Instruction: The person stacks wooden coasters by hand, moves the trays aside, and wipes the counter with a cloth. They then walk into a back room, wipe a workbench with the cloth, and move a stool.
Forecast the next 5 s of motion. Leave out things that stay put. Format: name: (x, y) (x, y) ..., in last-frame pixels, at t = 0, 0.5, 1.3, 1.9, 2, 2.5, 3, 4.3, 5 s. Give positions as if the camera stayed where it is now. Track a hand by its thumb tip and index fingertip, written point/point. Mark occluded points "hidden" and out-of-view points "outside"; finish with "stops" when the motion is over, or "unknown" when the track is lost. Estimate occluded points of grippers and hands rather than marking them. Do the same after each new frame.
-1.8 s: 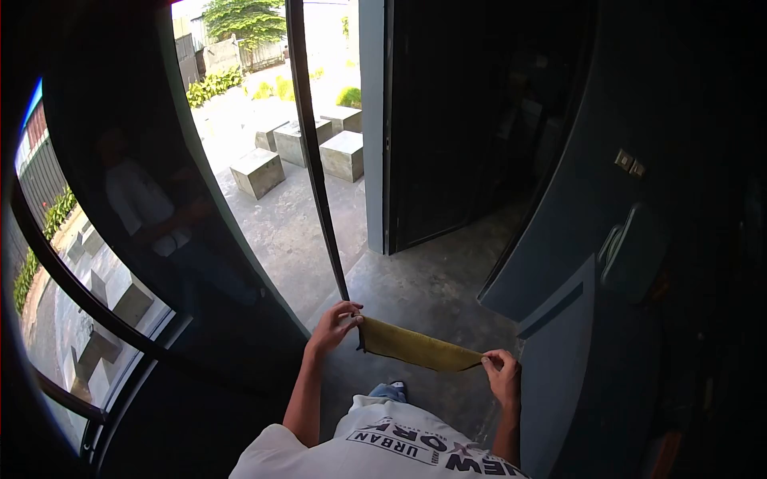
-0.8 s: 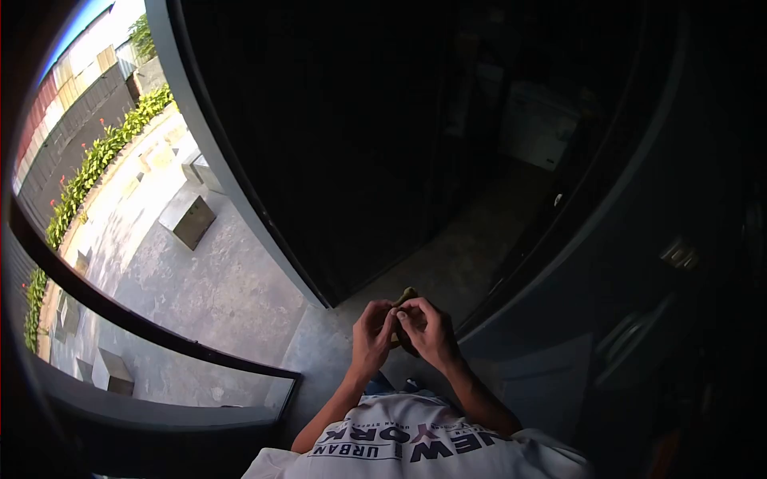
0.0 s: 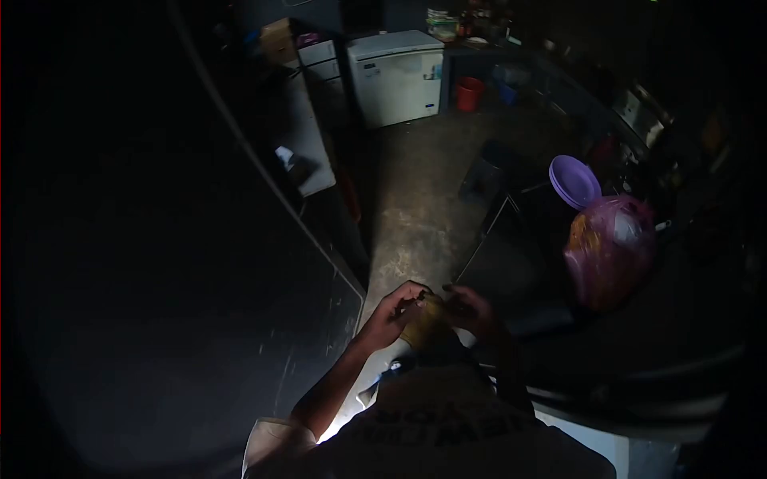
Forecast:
yellow and grey cloth: (425, 320) (360, 159) (307, 146) (307, 146) (307, 146) (307, 146) (310, 135) (248, 120) (274, 125)
grey tissue box: (291, 165) (291, 165) (291, 165) (249, 182) (238, 191) (220, 194) stops
left hand: (421, 302)/(426, 295) (350, 148)/(348, 146) (312, 136)/(302, 136) (263, 185)/(258, 197) (249, 193)/(246, 206) (270, 158)/(262, 166) (297, 130)/(295, 135) (300, 135)/(288, 139) (302, 134)/(290, 139)
right hand: (447, 318)/(445, 294) (428, 140)/(424, 139) (380, 100)/(378, 104) (354, 83)/(351, 86) (363, 92)/(359, 94) (354, 105)/(350, 108) (325, 114)/(311, 111) (254, 121)/(242, 120) (267, 122)/(261, 126)

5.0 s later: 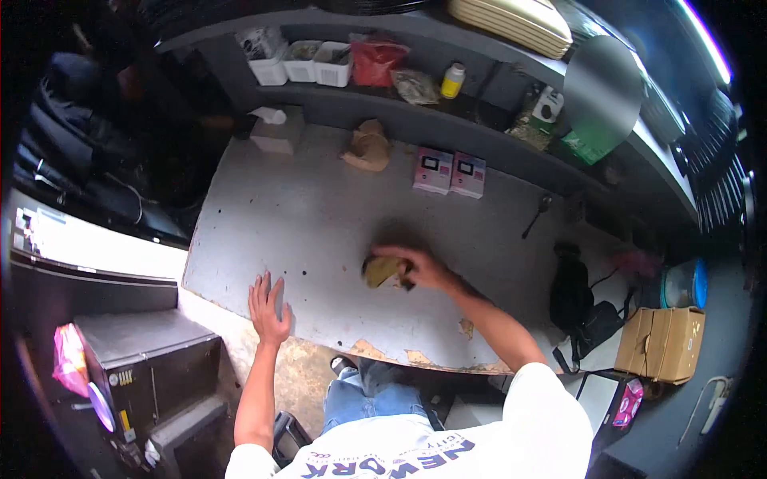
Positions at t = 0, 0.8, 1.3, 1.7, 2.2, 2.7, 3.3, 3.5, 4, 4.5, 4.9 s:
yellow and grey cloth: (386, 271) (288, 333) (438, 254) (328, 416) (496, 277) (436, 344) (317, 407) (351, 419) (551, 342) (480, 413) (458, 429)
left hand: (285, 306)/(280, 281) (357, 454)/(351, 453) outside (377, 472)/(379, 467) (376, 470)/(376, 466) (354, 472)/(353, 465) outside outside (338, 474)/(338, 468) outside (421, 457)/(420, 440)
right hand: (409, 262)/(383, 241) (307, 340)/(283, 336) (429, 251)/(416, 237) (336, 409)/(316, 402) (486, 306)/(477, 287) (457, 345)/(443, 332) (334, 400)/(313, 399) (368, 425)/(352, 415) (553, 348)/(552, 333) (505, 407)/(497, 401) (480, 426)/(470, 421)

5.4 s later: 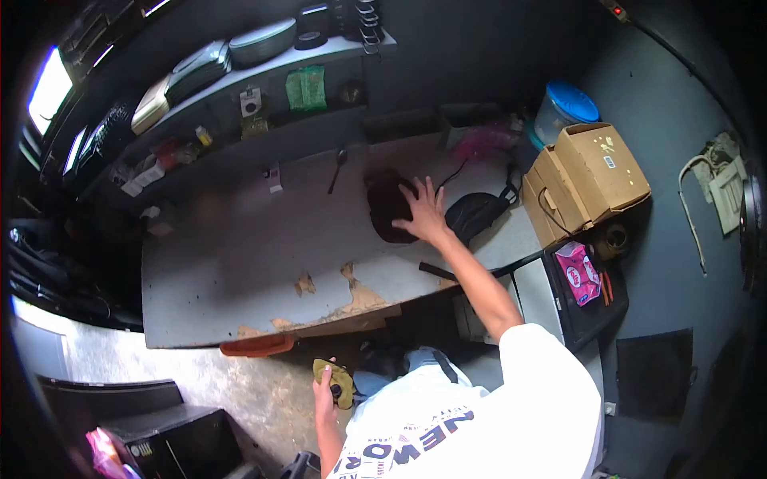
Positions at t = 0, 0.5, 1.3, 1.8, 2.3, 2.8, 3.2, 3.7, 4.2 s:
yellow and grey cloth: (336, 383) (278, 350) (348, 305) (344, 300) (371, 309) (372, 326) (387, 263) (347, 283) (391, 299)
black cap with cable: (389, 207) (427, 195) (611, 160) stops
black waist bag: (475, 214) (475, 214) (475, 214) (469, 218) (478, 170) (482, 157) stops
left hand: (327, 367)/(332, 359) (264, 334)/(270, 328) (341, 287)/(346, 283) (334, 282)/(340, 276) (361, 290)/(364, 286) (356, 310)/(361, 309) (363, 281)/(374, 269) (364, 437)/(364, 430) outside/(381, 478)
right hand: (395, 220)/(405, 184) (450, 163)/(450, 167) (631, 161)/(654, 166) (485, 228)/(469, 213) (492, 166)/(490, 167) (492, 164)/(495, 150) (396, 266)/(385, 248) (363, 295)/(348, 282) (397, 308)/(390, 293)

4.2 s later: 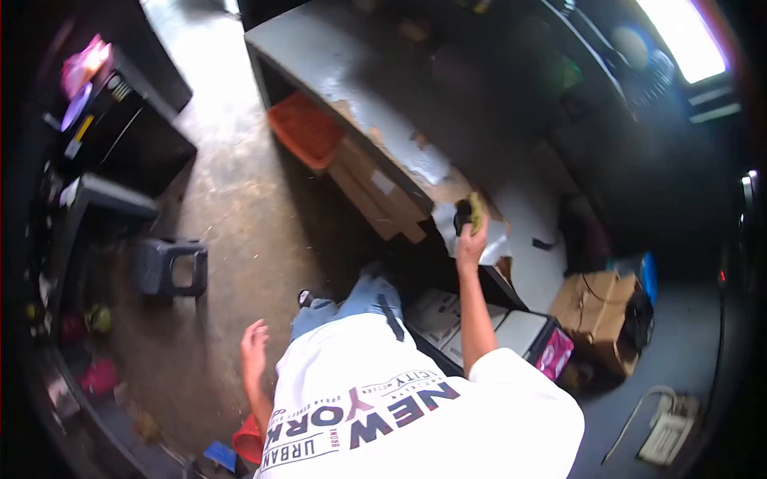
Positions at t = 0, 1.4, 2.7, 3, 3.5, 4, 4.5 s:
yellow and grey cloth: (470, 213) (468, 162) (347, 15) (346, 77) (293, 102) (304, 159) (429, 116)
left hand: (259, 329)/(261, 321) (312, 245)/(306, 236) (310, 340)/(307, 337) (331, 354)/(328, 351) (316, 330)/(319, 330) (309, 353)/(306, 352) (303, 356)/(303, 354)
right hand: (466, 222)/(473, 210) (469, 171)/(478, 155) (353, 26)/(349, 23) (356, 62)/(350, 59) (304, 99)/(295, 96) (308, 147)/(306, 136) (411, 131)/(420, 114)

